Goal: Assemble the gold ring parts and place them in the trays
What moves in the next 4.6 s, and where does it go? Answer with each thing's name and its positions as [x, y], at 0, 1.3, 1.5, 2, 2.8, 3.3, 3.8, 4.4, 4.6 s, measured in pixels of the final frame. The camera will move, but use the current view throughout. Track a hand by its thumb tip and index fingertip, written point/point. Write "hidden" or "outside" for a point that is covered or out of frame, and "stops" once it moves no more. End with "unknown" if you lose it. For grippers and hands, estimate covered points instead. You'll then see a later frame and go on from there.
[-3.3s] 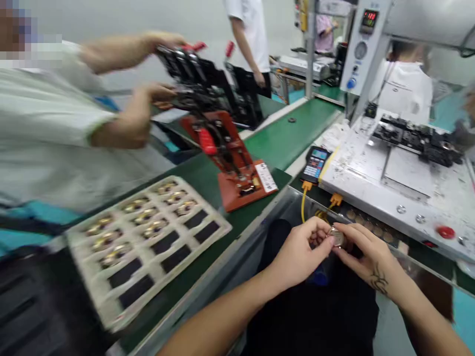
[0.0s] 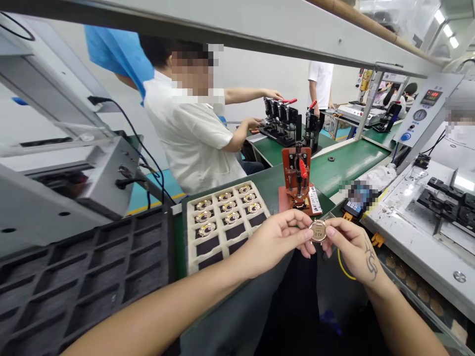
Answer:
gold watch case: [318, 230] [323, 236] [323, 236] [322, 236] [325, 232] [329, 233] [327, 233] [331, 233] [324, 239]
left hand: [321, 233]/[312, 229] [325, 238]/[318, 234] [326, 239]/[319, 234] [324, 240]/[317, 235] [331, 244]/[323, 245] [339, 247]/[330, 246] [337, 246]/[329, 244] [338, 245]/[329, 244] [331, 250]/[318, 246]
right hand: [326, 229]/[317, 231] [332, 236]/[322, 236] [333, 236]/[323, 237] [332, 237]/[321, 238] [334, 236]/[328, 233] [339, 232]/[333, 231] [338, 232]/[332, 230] [338, 234]/[333, 231] [330, 246]/[329, 243]

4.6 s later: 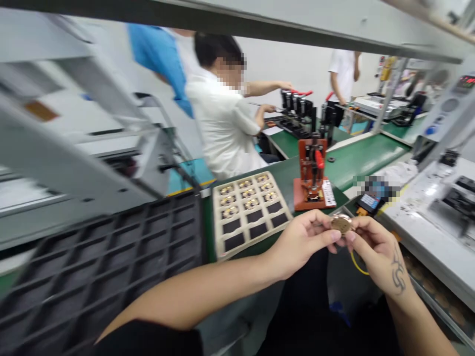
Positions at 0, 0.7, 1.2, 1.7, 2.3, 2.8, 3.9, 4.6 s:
gold watch case: [341, 224] [181, 198] [182, 198] [182, 198] hidden hidden hidden hidden
gold watch case: [270, 196] [270, 196] [270, 196] [268, 190] [438, 250] outside outside outside
left hand: [347, 235]/[334, 232] [192, 195]/[188, 192] [269, 197]/[264, 201] [273, 196]/[267, 198] [428, 250]/[442, 257] outside outside outside
right hand: [346, 232]/[344, 230] [337, 247]/[336, 243] [341, 249]/[340, 247] [368, 258]/[362, 257] [423, 257]/[425, 235] outside outside outside

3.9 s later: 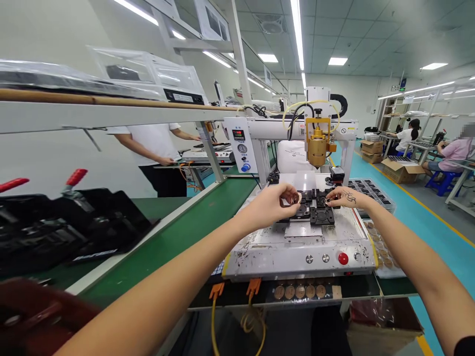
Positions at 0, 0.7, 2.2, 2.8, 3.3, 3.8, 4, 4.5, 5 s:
gold watch case: [296, 199] [257, 233] [311, 321] [316, 302] [289, 321] [276, 335] [275, 340] [275, 343] [277, 339]
gold watch case: [329, 201] [327, 199] [323, 190] stops
round gold case back: hidden hidden [324, 288] [344, 304] [319, 315] [296, 332] [280, 339] [278, 343] [279, 337]
left hand: [298, 206]/[297, 201] [260, 242]/[263, 230] [312, 337]/[319, 319] [323, 317]/[322, 299] [290, 318]/[299, 305] [277, 336]/[291, 316] [276, 339]/[291, 315] [278, 342]/[292, 318] [286, 350]/[295, 323]
right hand: [328, 204]/[327, 202] [326, 202]/[326, 201] [328, 311]/[320, 312] [347, 300]/[345, 293] [322, 311]/[327, 312] [303, 325]/[311, 338] [292, 333]/[300, 344] [294, 335]/[301, 347] [294, 338]/[303, 350]

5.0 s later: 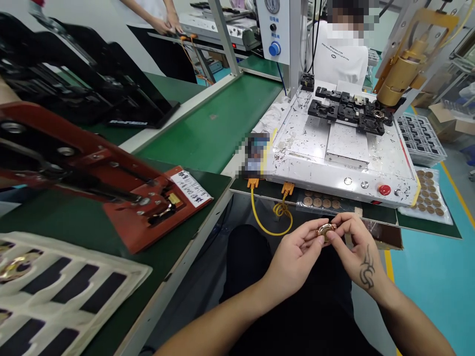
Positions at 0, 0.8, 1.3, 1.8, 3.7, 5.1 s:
gold watch case: [163, 213] [163, 213] [163, 213] [163, 213] hidden outside
gold watch case: [325, 229] [305, 229] [294, 233] [250, 204] [158, 213] [158, 213]
round gold case back: [325, 228] [304, 229] [292, 235] [241, 209] [129, 228] [129, 228]
left hand: [327, 237]/[331, 222] [305, 236]/[307, 230] [294, 234]/[296, 236] outside unknown
right hand: [331, 231]/[337, 240] [309, 227]/[307, 225] [299, 247]/[286, 226] [250, 219]/[238, 199] unknown

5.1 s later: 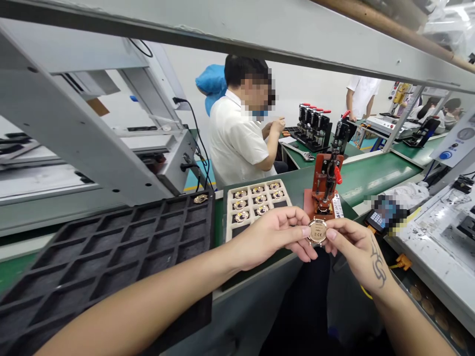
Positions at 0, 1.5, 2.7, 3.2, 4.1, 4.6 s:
gold watch case: [261, 210] [261, 210] [445, 273] outside outside outside
right hand: [326, 230]/[319, 229] [345, 254]/[342, 252] [448, 287]/[454, 267] outside outside outside

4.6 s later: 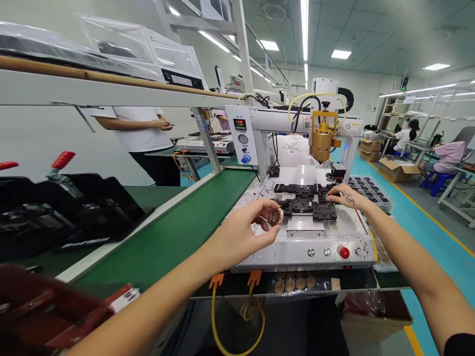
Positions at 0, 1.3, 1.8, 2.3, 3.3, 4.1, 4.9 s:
gold watch case: [275, 216] [303, 316] [306, 293] [290, 314] [284, 329] [287, 333] [286, 334]
gold watch case: [329, 196] [325, 185] stops
round gold case back: [310, 282] [310, 282] [325, 293] [299, 301] [283, 321] [253, 331] [252, 334]
left hand: [278, 225]/[281, 215] [302, 332]/[308, 315] [308, 305]/[310, 290] [299, 329]/[293, 303] [277, 325]/[290, 309] [279, 333]/[292, 310] [280, 336]/[294, 311]
right hand: [328, 197]/[327, 197] [318, 301]/[310, 298] [340, 299]/[337, 297] [315, 299]/[321, 302] [315, 315]/[323, 333] [293, 327]/[300, 340] [292, 328]/[299, 341]

